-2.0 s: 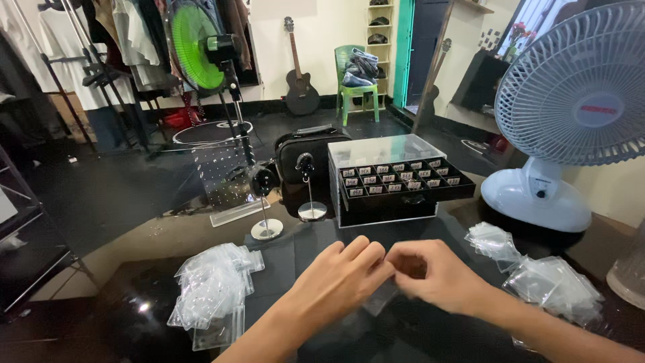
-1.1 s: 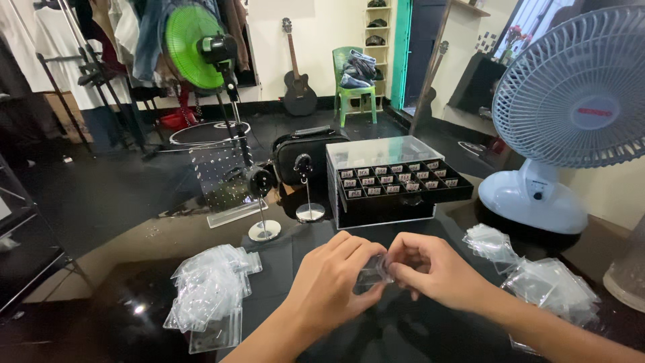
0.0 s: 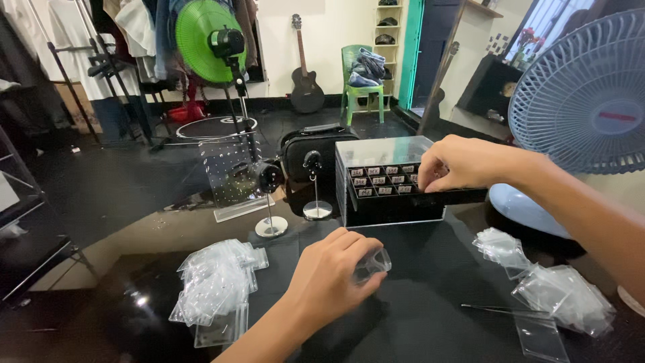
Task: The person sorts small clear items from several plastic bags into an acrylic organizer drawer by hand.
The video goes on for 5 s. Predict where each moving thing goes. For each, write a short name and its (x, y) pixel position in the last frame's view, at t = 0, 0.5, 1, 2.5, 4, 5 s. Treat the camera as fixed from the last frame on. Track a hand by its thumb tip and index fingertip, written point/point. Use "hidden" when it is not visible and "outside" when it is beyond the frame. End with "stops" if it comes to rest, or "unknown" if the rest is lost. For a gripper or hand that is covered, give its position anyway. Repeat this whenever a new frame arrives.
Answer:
small clear zip bag: (372, 264) (371, 264) (379, 267) (386, 261) hidden hidden
small clear zip bag: hidden hidden hidden hidden (486, 264) (389, 297)
left hand: (381, 273)/(377, 250) (382, 275)/(375, 254) (396, 285)/(381, 258) (375, 259)/(374, 264) (368, 245)/(360, 241) (376, 275)/(382, 275)
right hand: (428, 192)/(426, 195) (431, 183)/(435, 188) (401, 268)/(400, 271) (395, 259)/(396, 269) (493, 242)/(487, 245) (400, 283)/(397, 289)

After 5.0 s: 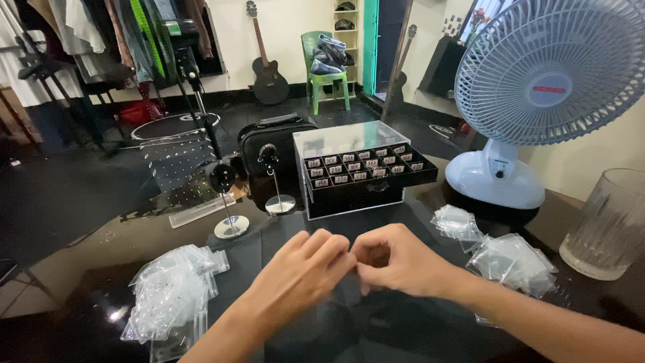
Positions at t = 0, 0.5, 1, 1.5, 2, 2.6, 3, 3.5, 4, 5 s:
small clear zip bag: (349, 286) (336, 260) (328, 254) (325, 254) (327, 257) (342, 260) (340, 266) (338, 249) (179, 270) hidden
tiny metal piercing stud: hidden hidden hidden (374, 170) (355, 300) stops
left hand: (334, 266)/(340, 265) (341, 269)/(336, 248) (339, 267)/(328, 240) (343, 271)/(325, 235) (346, 272)/(327, 235) (340, 249)/(341, 243) (334, 249)/(336, 256) (324, 236)/(326, 248) (190, 260)/(191, 267) (346, 265)/(334, 260)
right hand: (359, 271)/(356, 278) (354, 254)/(356, 257) (382, 175)/(382, 179) (374, 170)/(377, 172) (347, 248)/(348, 251) (347, 245)/(346, 254) (347, 254)/(347, 261) (346, 242)/(353, 254) (460, 163)/(463, 181) (456, 235)/(457, 228)

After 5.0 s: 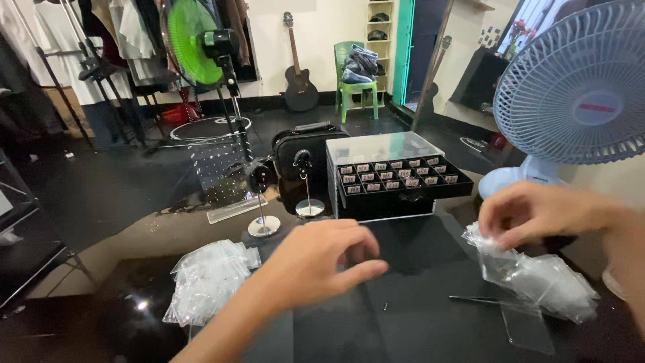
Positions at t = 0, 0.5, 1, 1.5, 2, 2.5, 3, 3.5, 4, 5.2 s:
small clear zip bag: (497, 262) (372, 278) (375, 287) (367, 257) (356, 252) (356, 257) (370, 270) (373, 272) (379, 262) (377, 259)
tiny metal piercing stud: (385, 307) (385, 307) (385, 307) (385, 307) (385, 307) (387, 270) (376, 263) hidden hidden hidden
left hand: (384, 268)/(371, 263) (371, 250)/(377, 250) (364, 266)/(370, 263) (384, 271)/(374, 237) (367, 260)/(363, 237) (368, 268)/(362, 239) (382, 281)/(377, 257) (385, 263)/(377, 253) (383, 260)/(375, 263) (372, 252)/(375, 257)
right hand: (494, 249)/(495, 242) (384, 261)/(389, 279) (377, 268)/(384, 283) (383, 259)/(382, 265) (390, 290)/(393, 292) (390, 268)/(395, 268) (383, 270)/(384, 268) (385, 258)/(384, 263) (387, 254)/(388, 256) (386, 261)/(390, 272)

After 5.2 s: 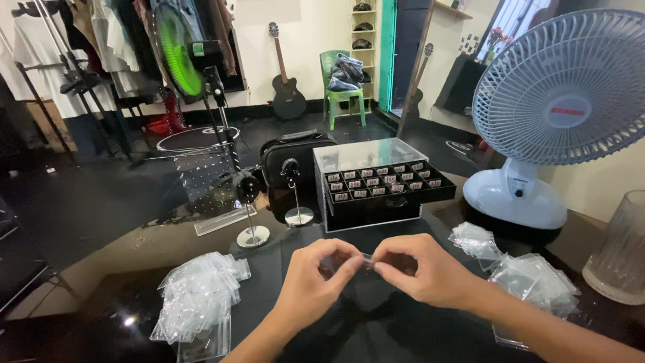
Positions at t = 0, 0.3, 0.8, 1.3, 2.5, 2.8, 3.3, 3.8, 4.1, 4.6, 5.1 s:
small clear zip bag: (365, 265) (353, 270) (219, 268) hidden hidden hidden hidden hidden hidden hidden hidden
small clear zip bag: hidden hidden hidden (473, 236) (372, 306) (369, 282) (358, 272) stops
left hand: (359, 258)/(363, 262) (353, 253)/(354, 259) (222, 276)/(227, 266) (314, 270)/(310, 269) (362, 277)/(365, 281) (372, 288)/(363, 270) (370, 285)/(360, 260) (369, 282)/(355, 255) (371, 285)/(357, 255) (373, 287)/(354, 254) (378, 286)/(359, 256)
right hand: (373, 267)/(377, 277) (373, 269)/(372, 275) (481, 239)/(482, 234) (488, 234)/(482, 223) (379, 284)/(384, 287) (369, 267)/(374, 275) (405, 191)/(403, 193) (402, 183)/(406, 187) (400, 187)/(405, 189) (381, 229)/(382, 231) (369, 261)/(362, 264)

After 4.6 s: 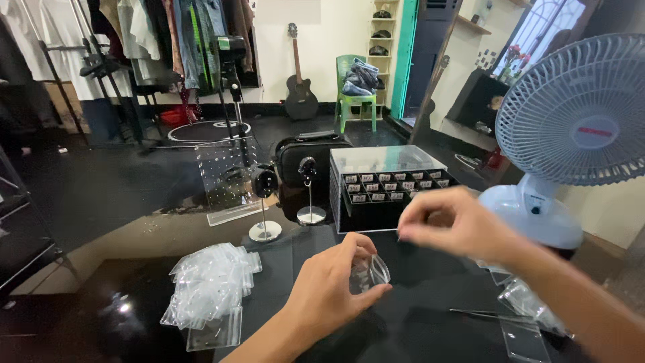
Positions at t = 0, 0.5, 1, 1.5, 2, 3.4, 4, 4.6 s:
small clear zip bag: (370, 273) (372, 275) (380, 290) (378, 285) (380, 285) hidden hidden hidden
small clear zip bag: hidden hidden hidden hidden hidden (488, 256) (480, 264) (379, 307)
left hand: (387, 292)/(370, 257) (393, 291)/(375, 259) (374, 267)/(380, 261) (377, 279)/(372, 280) (382, 277)/(375, 275) (279, 248)/(283, 248) (358, 269)/(360, 266) (382, 278)/(390, 279)
right hand: (400, 234)/(401, 237) (385, 266)/(377, 267) (383, 273)/(378, 272) (381, 278)/(384, 283) (385, 275)/(393, 282) (496, 249)/(496, 244) (491, 249)/(488, 252) (391, 283)/(376, 292)

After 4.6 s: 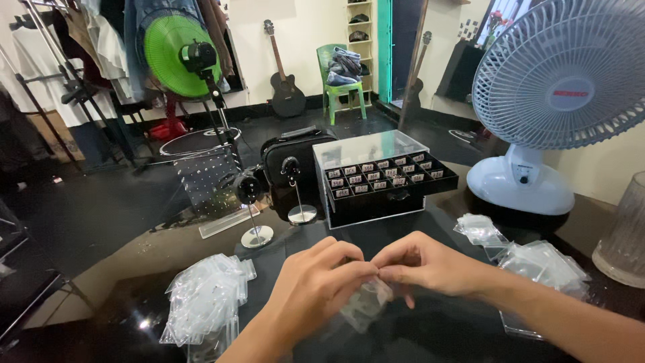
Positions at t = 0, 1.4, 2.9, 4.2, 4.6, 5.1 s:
small clear zip bag: (366, 302) (355, 271) (352, 273) (372, 281) (372, 277) (366, 276)
left hand: (366, 272)/(373, 272) (370, 279)/(359, 254) (367, 284)/(357, 255) (362, 261)/(363, 264) (363, 265)/(362, 270) (354, 262)/(351, 264)
right hand: (376, 276)/(364, 286) (405, 175)/(406, 176) (402, 171)/(405, 178) (375, 267)/(371, 267) (372, 264)/(375, 269) (371, 259)/(376, 265)

